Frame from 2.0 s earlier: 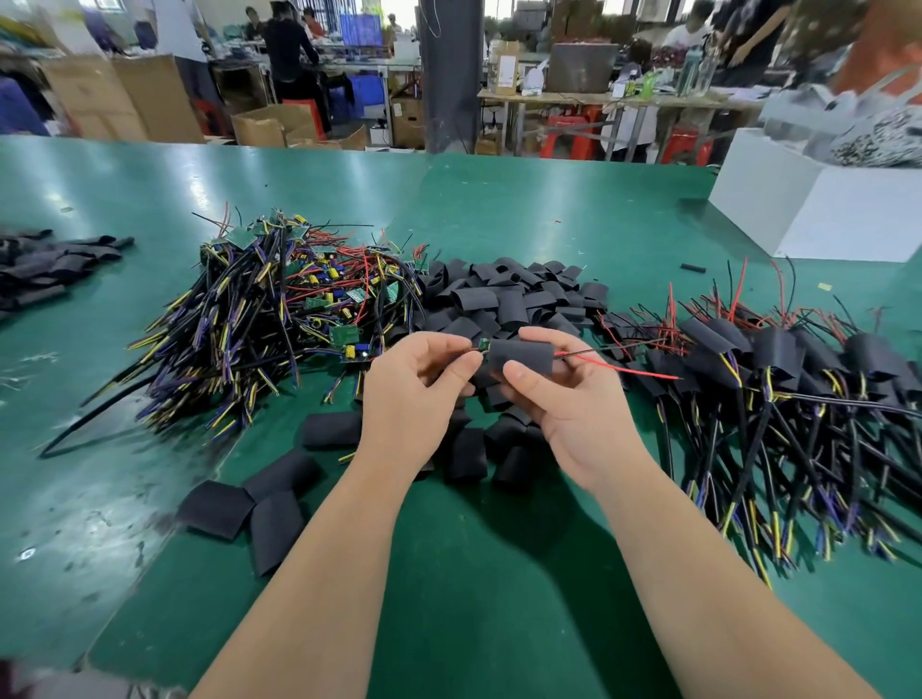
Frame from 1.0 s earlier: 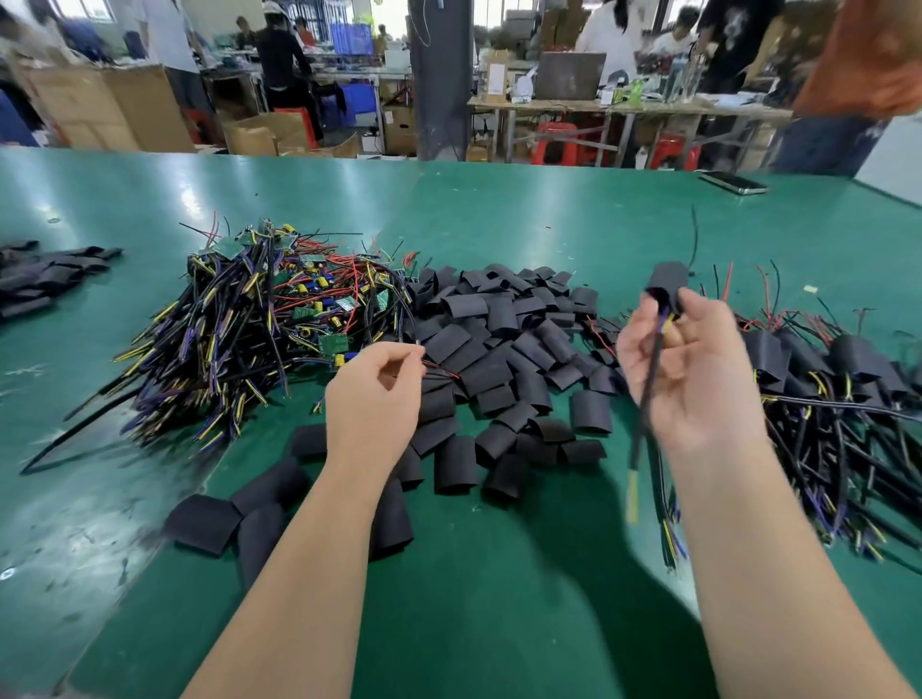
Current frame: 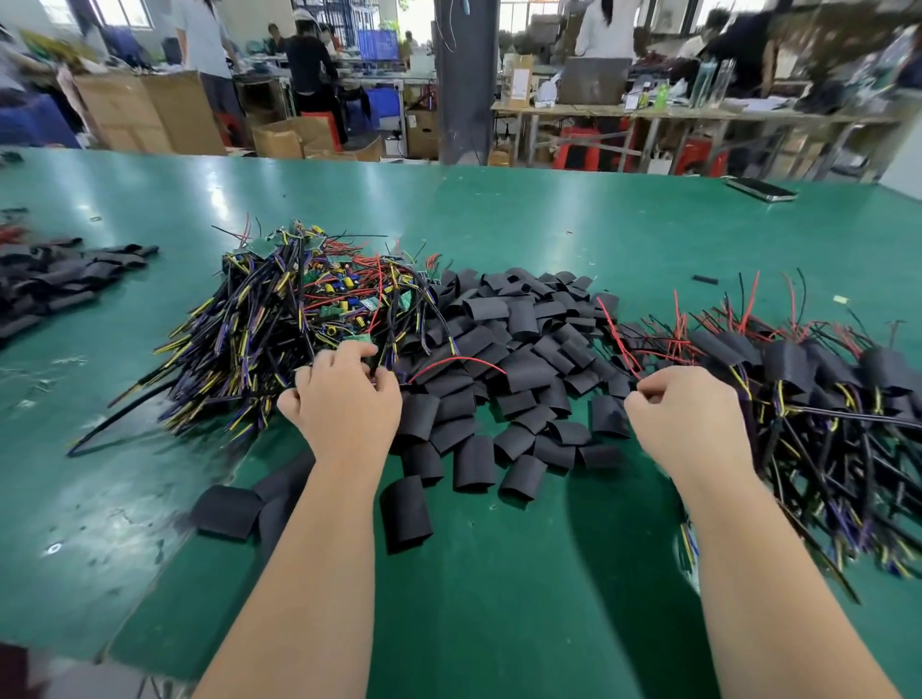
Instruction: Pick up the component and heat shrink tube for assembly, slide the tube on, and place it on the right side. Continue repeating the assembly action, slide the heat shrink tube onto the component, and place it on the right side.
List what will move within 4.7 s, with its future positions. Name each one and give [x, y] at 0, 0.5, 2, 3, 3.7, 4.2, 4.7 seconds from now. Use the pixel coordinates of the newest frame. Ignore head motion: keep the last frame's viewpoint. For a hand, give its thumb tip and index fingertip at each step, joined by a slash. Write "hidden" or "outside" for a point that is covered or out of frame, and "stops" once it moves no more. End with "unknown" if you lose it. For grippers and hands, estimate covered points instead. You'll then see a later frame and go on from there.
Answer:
small circuit board with wires: [369, 363] [401, 354] [425, 330] [429, 335] [497, 359] [504, 368] [507, 367]
black heat shrink tube: hidden hidden [597, 376] [594, 333] [544, 353] [533, 361] [541, 362]
left hand: [378, 365]/[372, 348] [387, 365]/[380, 350] [413, 346]/[407, 318] [411, 345]/[407, 323] [483, 372]/[488, 348] [495, 386]/[498, 358] [476, 360]/[492, 347]
right hand: [646, 400]/[655, 423] [577, 389]/[568, 375] [579, 354]/[591, 363] [628, 310]/[575, 311] [526, 362]/[548, 329] [515, 365]/[530, 352] [530, 358]/[540, 353]

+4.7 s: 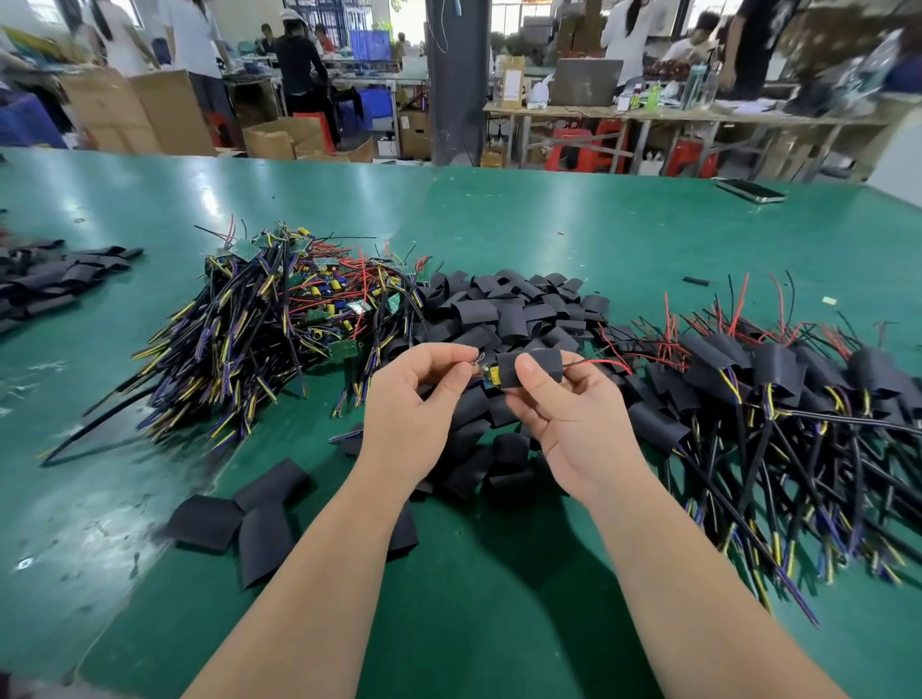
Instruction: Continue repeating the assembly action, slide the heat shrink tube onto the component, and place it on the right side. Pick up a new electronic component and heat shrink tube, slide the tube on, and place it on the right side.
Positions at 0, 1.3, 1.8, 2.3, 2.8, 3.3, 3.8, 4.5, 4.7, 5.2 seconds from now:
small circuit board with wires: [493, 373] [527, 350] [689, 321] hidden hidden hidden hidden hidden hidden hidden
black heat shrink tube: [529, 368] [550, 348] [688, 318] hidden hidden hidden hidden hidden hidden hidden
small circuit board with wires: hidden hidden hidden hidden hidden hidden [424, 317] [437, 329] [489, 295] [611, 236]
left hand: [463, 365]/[479, 352] [477, 361]/[464, 361] [395, 351]/[414, 358] [398, 366]/[413, 362] [372, 388]/[352, 368] [368, 343]/[392, 359] [488, 433]/[476, 476] [386, 359]/[417, 323] [381, 337]/[399, 331] [450, 372]/[422, 381]
right hand: [517, 363]/[527, 358] [535, 349]/[551, 329] [687, 340]/[682, 318] [608, 415]/[622, 430] [531, 419]/[525, 398] [536, 407]/[526, 391] [507, 384]/[505, 373] [531, 416]/[514, 370] [587, 365]/[563, 328] [627, 345]/[616, 299]

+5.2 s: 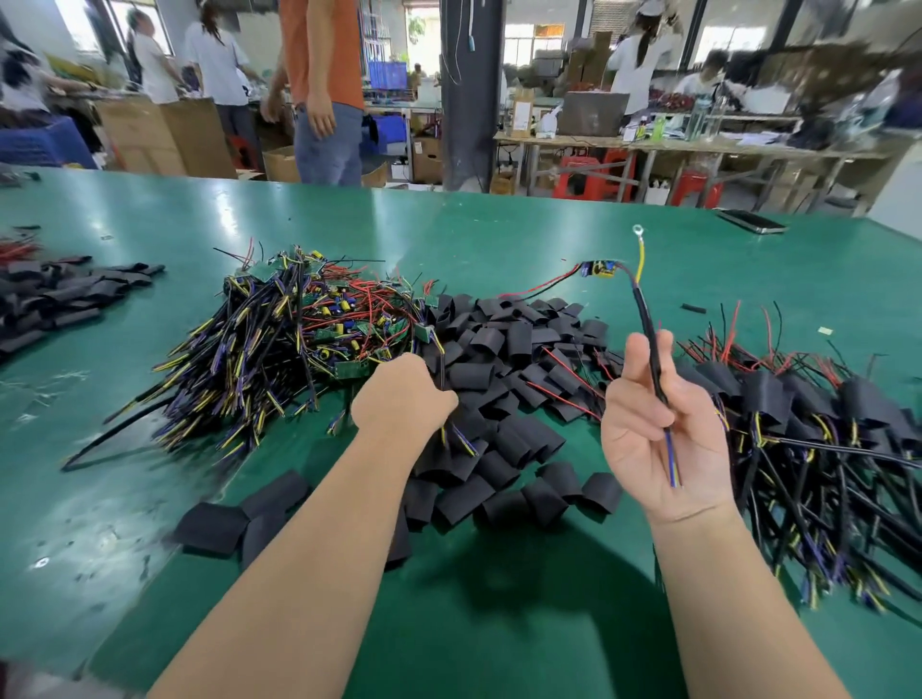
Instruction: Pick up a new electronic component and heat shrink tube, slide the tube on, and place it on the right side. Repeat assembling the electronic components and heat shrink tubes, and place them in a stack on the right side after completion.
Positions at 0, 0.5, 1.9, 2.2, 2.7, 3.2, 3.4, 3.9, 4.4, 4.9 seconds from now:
small circuit board with wires: [599, 270] [569, 274] [495, 398] [471, 397] [454, 390] [456, 388] [458, 387] [480, 400] [483, 403] [494, 412]
black heat shrink tube: hidden hidden hidden [538, 431] [536, 417] [635, 364] [636, 356] [555, 381] [522, 395] [502, 409]
small circuit board with black and yellow wires: [439, 378] [318, 334] hidden hidden hidden hidden hidden hidden hidden hidden
left hand: [451, 391]/[424, 400] [336, 345]/[317, 326] [472, 403]/[484, 400] [439, 400]/[450, 414] [418, 395]/[434, 406] [421, 390]/[438, 402] [424, 389]/[439, 400] [449, 401]/[460, 413] [461, 404]/[473, 416] [469, 417]/[478, 421]
right hand: [614, 371]/[603, 328] [629, 382]/[612, 338] [509, 428]/[517, 371] [522, 432]/[533, 409] [529, 431]/[564, 439] [659, 356]/[642, 353] [660, 352]/[637, 351] [551, 390]/[562, 350] [516, 414]/[525, 383] [485, 426]/[495, 392]

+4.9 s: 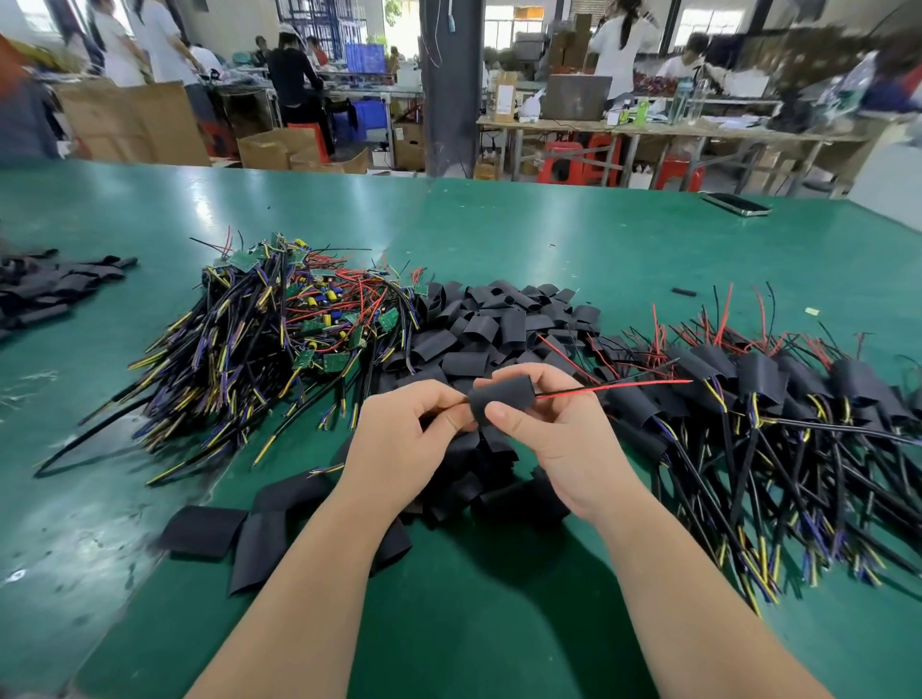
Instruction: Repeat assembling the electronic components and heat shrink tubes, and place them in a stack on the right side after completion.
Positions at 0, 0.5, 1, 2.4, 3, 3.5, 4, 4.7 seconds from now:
small circuit board with wires: [493, 401] [694, 302] [650, 388] hidden hidden hidden hidden hidden
black heat shrink tube: [501, 398] [697, 298] [647, 387] hidden hidden hidden hidden hidden
small circuit board with wires: hidden hidden [333, 366] [546, 355] [484, 375] [441, 370] [433, 369] [423, 363]
black heat shrink tube: hidden hidden hidden hidden hidden [437, 459] [508, 410] [612, 340]
left hand: [468, 407]/[476, 411] [352, 347]/[361, 351] [372, 399]/[351, 394] [363, 353]/[381, 373] [437, 379]/[450, 365] [398, 385]/[417, 390] [393, 378]/[408, 389] [384, 383]/[401, 390]
right hand: [485, 415]/[494, 381] [693, 308]/[699, 319] [636, 381]/[627, 365] [545, 376]/[542, 336] [480, 403]/[490, 366] [424, 458]/[424, 438] [493, 429]/[531, 426] [615, 343]/[616, 336]

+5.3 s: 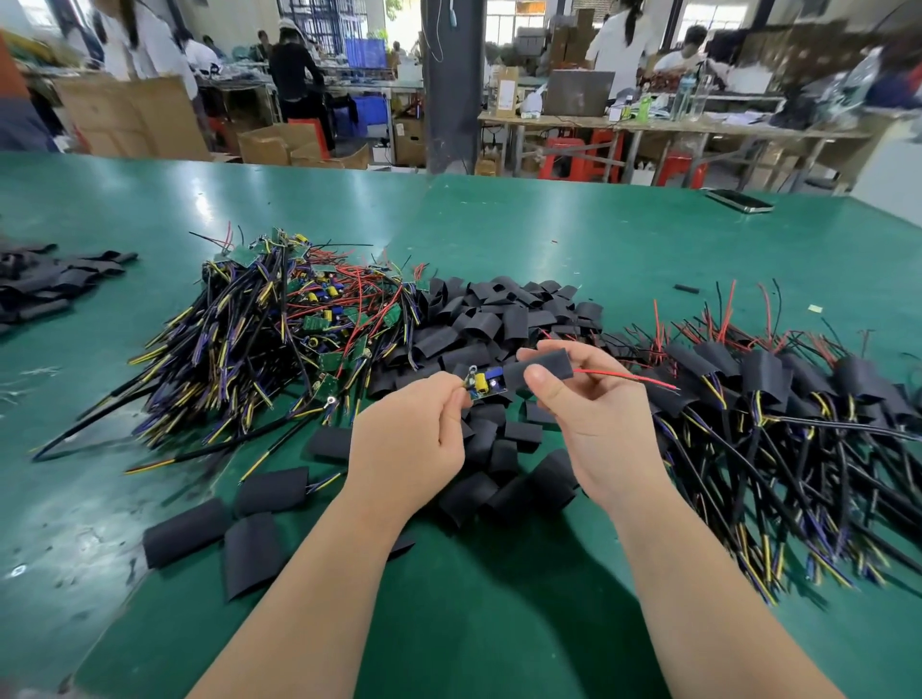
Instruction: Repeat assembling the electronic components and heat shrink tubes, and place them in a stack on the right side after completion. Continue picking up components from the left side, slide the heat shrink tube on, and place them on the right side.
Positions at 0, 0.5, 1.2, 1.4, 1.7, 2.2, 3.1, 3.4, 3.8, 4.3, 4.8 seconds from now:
small circuit board with wires: [486, 382] [488, 383] [501, 377] [502, 383] [505, 385] [523, 374] [612, 392] hidden hidden hidden hidden
black heat shrink tube: [537, 370] [537, 374] [531, 376] [533, 382] [534, 382] [542, 370] [610, 391] hidden hidden hidden hidden
small circuit board with wires: hidden hidden hidden hidden hidden hidden [335, 366] [333, 350] [404, 362] [411, 358] [442, 385]
black heat shrink tube: hidden hidden hidden hidden hidden hidden hidden hidden [459, 445] [493, 416] [612, 334]
left hand: [452, 392]/[454, 411] [456, 397]/[452, 421] [477, 385]/[485, 371] [478, 399]/[489, 378] [465, 407]/[491, 379] [489, 394]/[450, 356] [334, 383]/[321, 367] [333, 359]/[325, 339] [404, 365]/[379, 305] [420, 370]/[412, 353] [447, 398]/[444, 381]
right hand: [527, 374]/[538, 348] [522, 384]/[537, 357] [532, 365]/[524, 373] [531, 369]/[528, 374] [540, 361]/[534, 378] [524, 367]/[550, 333] [588, 381]/[577, 366] [550, 395]/[535, 388] [442, 444]/[441, 420] [492, 429]/[528, 431] [643, 330]/[626, 323]

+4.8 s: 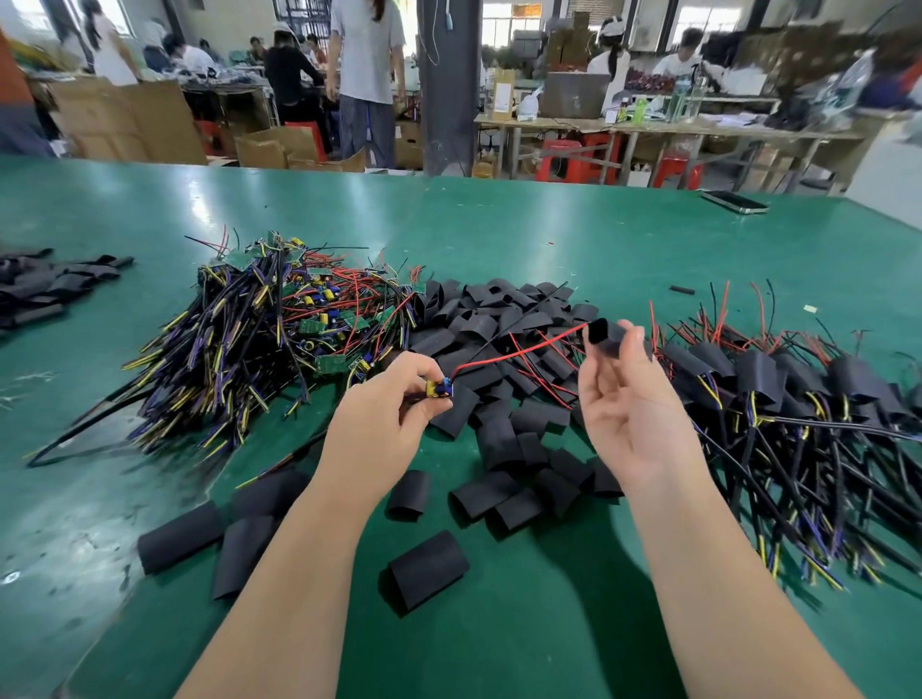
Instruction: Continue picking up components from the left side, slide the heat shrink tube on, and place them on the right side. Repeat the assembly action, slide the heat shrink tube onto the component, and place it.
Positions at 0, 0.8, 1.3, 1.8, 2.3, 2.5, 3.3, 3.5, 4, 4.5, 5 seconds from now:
small circuit board with wires: [438, 388] [452, 402] [472, 402] [485, 392] [466, 408] [466, 409] [464, 401] [465, 400] [479, 381] [494, 391] [486, 379]
black heat shrink tube: [606, 336] [627, 335] [543, 364] [520, 383] [498, 395] [498, 400] [505, 407] [507, 406] [534, 379] [543, 381] [537, 373]
left hand: [443, 400]/[439, 384] [453, 413]/[452, 401] [472, 416]/[478, 393] [465, 386]/[478, 373] [450, 391]/[454, 423] [447, 399]/[464, 388] [439, 394]/[460, 409] [440, 395]/[462, 425] [439, 377]/[457, 375] [468, 403]/[479, 391] [461, 389]/[469, 385]
right hand: [637, 332]/[620, 325] [616, 333]/[627, 315] [534, 370]/[568, 335] [491, 397]/[516, 364] [469, 412]/[481, 391] [467, 416]/[481, 397] [479, 419]/[492, 406] [481, 419]/[497, 403] [494, 389]/[506, 375] [523, 370]/[549, 390] [528, 379]/[526, 344]

